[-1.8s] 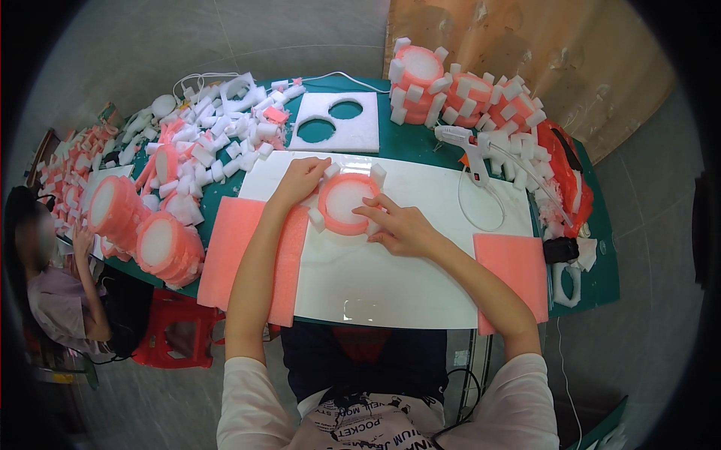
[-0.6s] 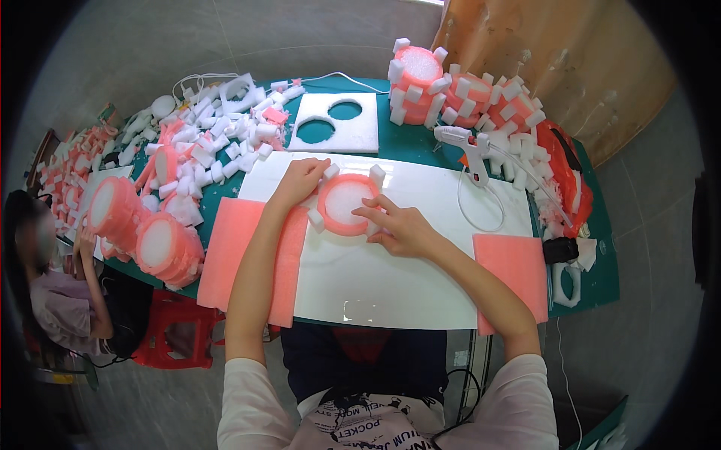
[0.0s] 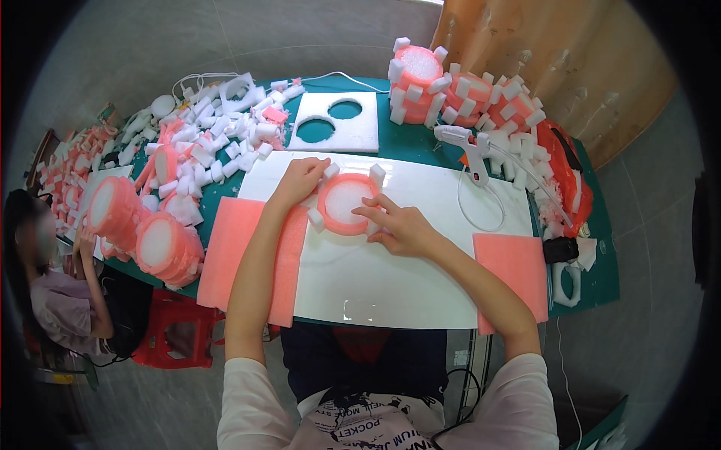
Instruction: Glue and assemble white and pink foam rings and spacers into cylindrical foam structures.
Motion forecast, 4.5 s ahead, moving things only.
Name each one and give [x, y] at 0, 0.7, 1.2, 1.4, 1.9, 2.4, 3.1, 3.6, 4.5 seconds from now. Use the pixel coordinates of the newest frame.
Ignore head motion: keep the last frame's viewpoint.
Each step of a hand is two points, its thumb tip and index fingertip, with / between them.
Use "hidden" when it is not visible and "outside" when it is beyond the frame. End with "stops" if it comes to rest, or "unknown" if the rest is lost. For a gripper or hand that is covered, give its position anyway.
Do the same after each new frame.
pink foam ring with four white spacers: [349, 205] [349, 204] [349, 203] [349, 202] [351, 199] [358, 192] [357, 192] [358, 188] [294, 106]
small white foam spacer block: hidden hidden hidden hidden hidden [306, 163] [289, 148] [293, 148] [308, 150]
left hand: [327, 161]/[323, 175] [327, 160]/[320, 177] [326, 153]/[321, 180] [324, 151]/[322, 178] [313, 146]/[327, 155] [306, 160]/[306, 134] [301, 147]/[291, 137] [303, 146]/[292, 135] [318, 153]/[309, 140]
right hand: [373, 241]/[358, 215] [374, 239]/[357, 215] [374, 240]/[358, 207] [373, 240]/[358, 205] [371, 240]/[360, 204] [370, 233]/[365, 199] [376, 230]/[366, 195] [380, 226]/[372, 200] [306, 151]/[300, 129]

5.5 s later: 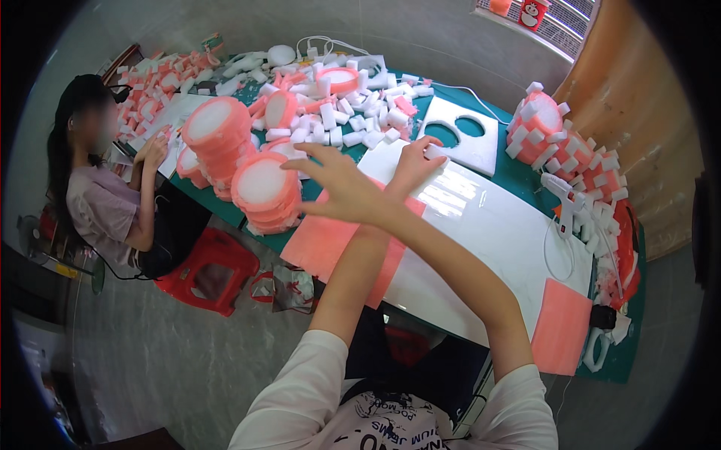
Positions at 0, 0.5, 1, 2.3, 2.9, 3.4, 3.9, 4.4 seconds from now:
pink foam ring with white center: [264, 182] [259, 188] [306, 130] [475, 232] [475, 233] [475, 233] [482, 204] hidden
white hot glue gun: [564, 195] [564, 195] [564, 195] [559, 195] [584, 198] [585, 205] [564, 215] [553, 217]
small white foam spacer block: [436, 152] [436, 154] [430, 154] [433, 167] stops
left hand: [446, 160]/[440, 146] [444, 161]/[439, 148] [440, 162]/[437, 146] [444, 168]/[441, 163] [467, 235]/[481, 205] [476, 233]/[488, 201] [480, 217]/[491, 195] unknown
right hand: [300, 210]/[288, 165] [269, 202]/[278, 135] [302, 179]/[323, 100] [555, 219]/[564, 211] [571, 214]/[574, 214] [567, 215]/[579, 217] [551, 227]/[574, 220] [545, 229]/[568, 223]

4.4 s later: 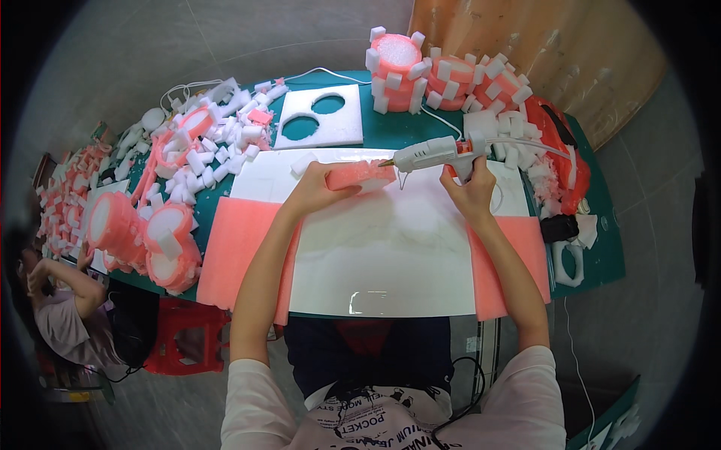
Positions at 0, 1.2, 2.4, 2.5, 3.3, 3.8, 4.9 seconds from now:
pink foam ring with white center: hidden [314, 135] [281, 134] [282, 132] [282, 133] [342, 151] [330, 151]
white hot glue gun: [442, 153] [450, 137] [454, 130] stops
small white foam spacer block: [302, 165] [302, 165] [302, 165] [302, 165] [310, 164] [381, 103] [341, 134]
right hand: [441, 169]/[464, 151] [446, 157]/[466, 146] [470, 172]/[480, 167] [444, 184]/[455, 184] [336, 180]/[314, 179] [387, 118]/[406, 112] [346, 149]/[348, 134]

